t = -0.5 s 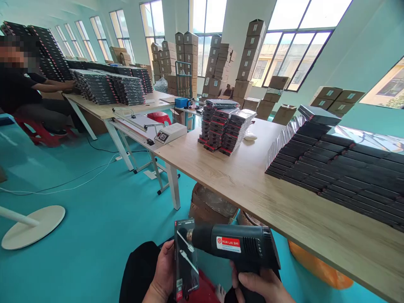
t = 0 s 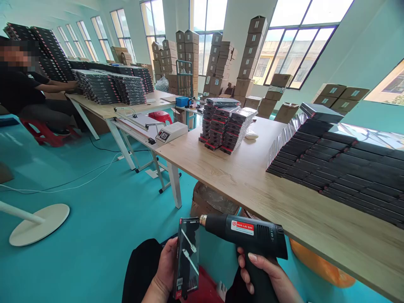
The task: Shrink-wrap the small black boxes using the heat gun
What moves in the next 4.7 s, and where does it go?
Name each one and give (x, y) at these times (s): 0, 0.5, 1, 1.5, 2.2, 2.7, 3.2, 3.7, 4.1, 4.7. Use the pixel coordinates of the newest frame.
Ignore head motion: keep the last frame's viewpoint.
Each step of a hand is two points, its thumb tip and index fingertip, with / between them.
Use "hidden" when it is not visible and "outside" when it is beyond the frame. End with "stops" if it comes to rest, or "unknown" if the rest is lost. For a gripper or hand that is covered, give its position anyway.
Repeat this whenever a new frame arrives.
black heat gun: (249, 236) (227, 240) (221, 248) (227, 237) (223, 260) (223, 242) (210, 266) (213, 247) (209, 243) (212, 242)
small black cable box: (187, 258) (187, 258) (186, 257) (181, 251) (175, 242) (175, 238) (166, 230) (155, 231) stops
left hand: (182, 237)/(186, 241) (182, 237)/(186, 239) (178, 237)/(182, 237) (173, 236)/(178, 235) (168, 231)/(172, 226) (165, 226)/(173, 221) (158, 222)/(167, 213) (142, 226)/(153, 217) (144, 226)/(156, 217) (148, 228)/(157, 218)
right hand: (248, 252)/(238, 252) (233, 274)/(234, 278) (230, 284)/(232, 290) (236, 272)/(236, 269) (235, 297)/(238, 300) (231, 283)/(235, 288) (219, 302)/(221, 302) (215, 277)/(214, 279) (209, 274)/(210, 281) (216, 273)/(215, 280)

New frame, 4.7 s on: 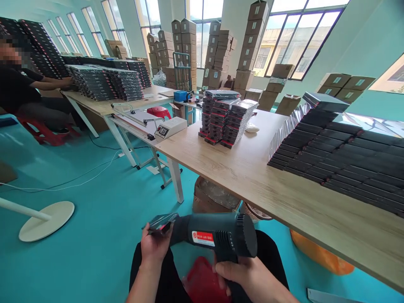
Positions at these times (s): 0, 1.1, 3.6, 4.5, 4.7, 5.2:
black heat gun: (216, 235) (231, 234) (225, 231) (207, 262) (210, 225) (225, 232)
small black cable box: (161, 223) (175, 233) (180, 244) (180, 232) (178, 242) (171, 235)
left hand: (152, 223)/(161, 213) (171, 229)/(174, 226) (178, 233)/(175, 228) (176, 223)/(179, 220) (175, 223)/(181, 222) (165, 220)/(177, 214)
right hand: (220, 264)/(220, 271) (233, 261)/(226, 259) (231, 252)/(225, 250) outside/(216, 302) (218, 255)/(220, 255) (237, 275)/(238, 277)

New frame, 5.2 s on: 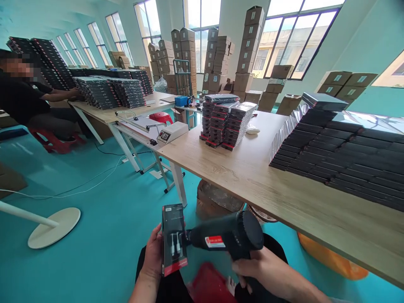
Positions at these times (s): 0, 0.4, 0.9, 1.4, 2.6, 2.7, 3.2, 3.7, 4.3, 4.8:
black heat gun: (226, 235) (225, 238) (230, 227) (240, 235) hidden hidden hidden hidden (222, 228) (244, 218)
small black cable box: (174, 239) (167, 230) (165, 230) (165, 232) (180, 241) (181, 240) (180, 243) (181, 231) (176, 231) (178, 227)
left hand: (167, 224)/(179, 218) (157, 224)/(166, 218) (159, 227)/(165, 217) (161, 229)/(163, 216) (178, 233)/(176, 236) (180, 234)/(177, 236) (177, 232)/(178, 236) (177, 232)/(181, 226) (175, 236)/(182, 226) (175, 230)/(175, 224)
right hand: (239, 278)/(240, 280) (224, 273)/(226, 284) (227, 255)/(228, 261) (250, 262)/(241, 261) unknown

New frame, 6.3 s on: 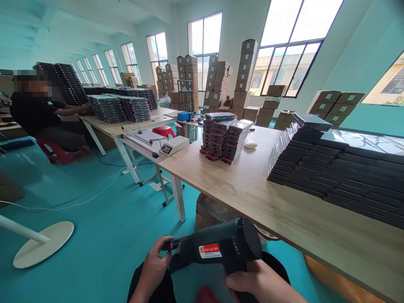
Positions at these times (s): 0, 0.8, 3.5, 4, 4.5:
black heat gun: (220, 246) (210, 264) (218, 261) (208, 258) (206, 273)
small black cable box: (169, 246) (166, 259) (161, 253) (155, 251) (169, 251)
left hand: (174, 246)/(175, 240) (162, 242)/(169, 237) (150, 241)/(160, 238) (145, 247)/(155, 239) (168, 256)/(166, 253)
right hand: (226, 278)/(226, 281) outside/(214, 297) outside (214, 299)/(215, 301) outside

